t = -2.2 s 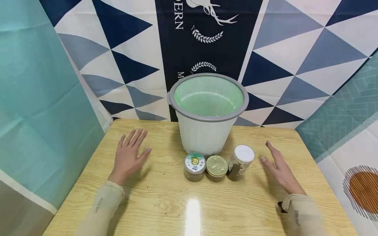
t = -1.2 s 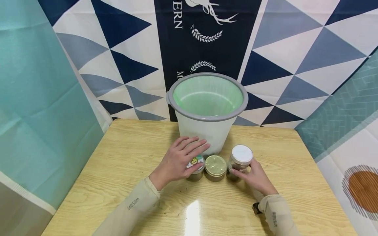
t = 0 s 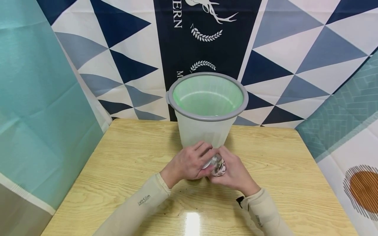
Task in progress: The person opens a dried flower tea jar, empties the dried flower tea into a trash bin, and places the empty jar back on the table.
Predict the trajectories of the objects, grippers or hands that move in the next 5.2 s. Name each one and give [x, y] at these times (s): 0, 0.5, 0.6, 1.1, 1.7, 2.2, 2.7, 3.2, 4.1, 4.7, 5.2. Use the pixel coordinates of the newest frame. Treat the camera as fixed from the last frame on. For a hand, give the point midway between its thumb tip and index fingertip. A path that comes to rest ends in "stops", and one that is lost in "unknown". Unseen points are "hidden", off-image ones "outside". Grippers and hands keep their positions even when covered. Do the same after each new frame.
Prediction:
left hand: [223, 158] [219, 154] [221, 156] [219, 162] [216, 159] [217, 160] [214, 158] [216, 157] [217, 158] [218, 161] [219, 163]

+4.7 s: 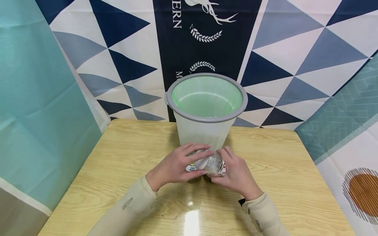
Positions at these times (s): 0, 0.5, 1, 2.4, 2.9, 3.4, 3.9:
white round jar lid: [202, 160] [203, 160] [202, 158] [200, 157] [201, 158] [201, 156] [192, 152]
left hand: [216, 163] [217, 165] [217, 159] [215, 155] [220, 162] [216, 155] [203, 154]

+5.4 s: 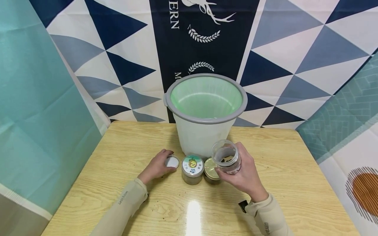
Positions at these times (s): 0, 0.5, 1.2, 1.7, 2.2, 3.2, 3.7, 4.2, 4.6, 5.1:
tall clear tea jar: [227, 160] [229, 160] [266, 122] [275, 101] [250, 64] [236, 61] [234, 60] [237, 58] [240, 58] [242, 55]
left hand: [181, 161] [180, 156] [196, 114] [199, 121] stops
right hand: [227, 159] [228, 159] [261, 118] [272, 94] [256, 67] [233, 64] [229, 64] [233, 62] [236, 61] [236, 56]

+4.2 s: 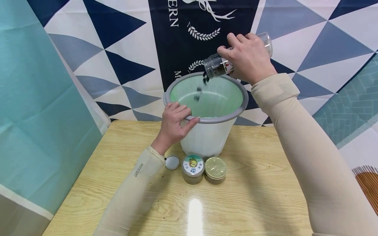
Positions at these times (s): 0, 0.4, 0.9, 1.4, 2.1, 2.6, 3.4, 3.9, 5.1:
right hand: [234, 60] [236, 60] [237, 54] [239, 53] [237, 55] [235, 57] [236, 58] [238, 62] [234, 62]

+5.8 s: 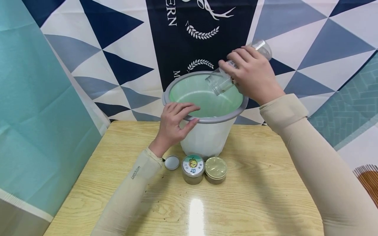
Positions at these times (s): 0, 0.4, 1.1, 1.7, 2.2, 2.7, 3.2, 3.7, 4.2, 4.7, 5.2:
tall clear tea jar: [239, 67] [252, 70] [274, 106] [269, 118] [261, 127] [257, 130] [256, 130] [256, 131] stops
left hand: [205, 114] [240, 123] [280, 140] [278, 143] [274, 145] [268, 148] [266, 149] [265, 149] [253, 159] [233, 172] [229, 176]
right hand: [234, 67] [258, 65] [278, 97] [275, 112] [269, 121] [266, 125] [266, 126] [268, 127] [273, 127] [256, 147] [228, 171]

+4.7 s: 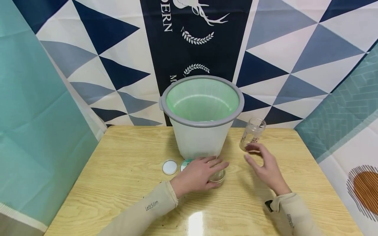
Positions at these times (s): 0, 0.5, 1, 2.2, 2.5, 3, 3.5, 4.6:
short jar with gold lid: [216, 174] [216, 174] [216, 174] [229, 163] [226, 164] [225, 165] [229, 162] [230, 164]
left hand: [230, 175] [226, 179] [226, 178] [240, 159] [240, 157] [241, 156] [239, 155] [244, 164]
right hand: [252, 149] [225, 174] [217, 173] [232, 161] [229, 163] [231, 164] [228, 160] [230, 157]

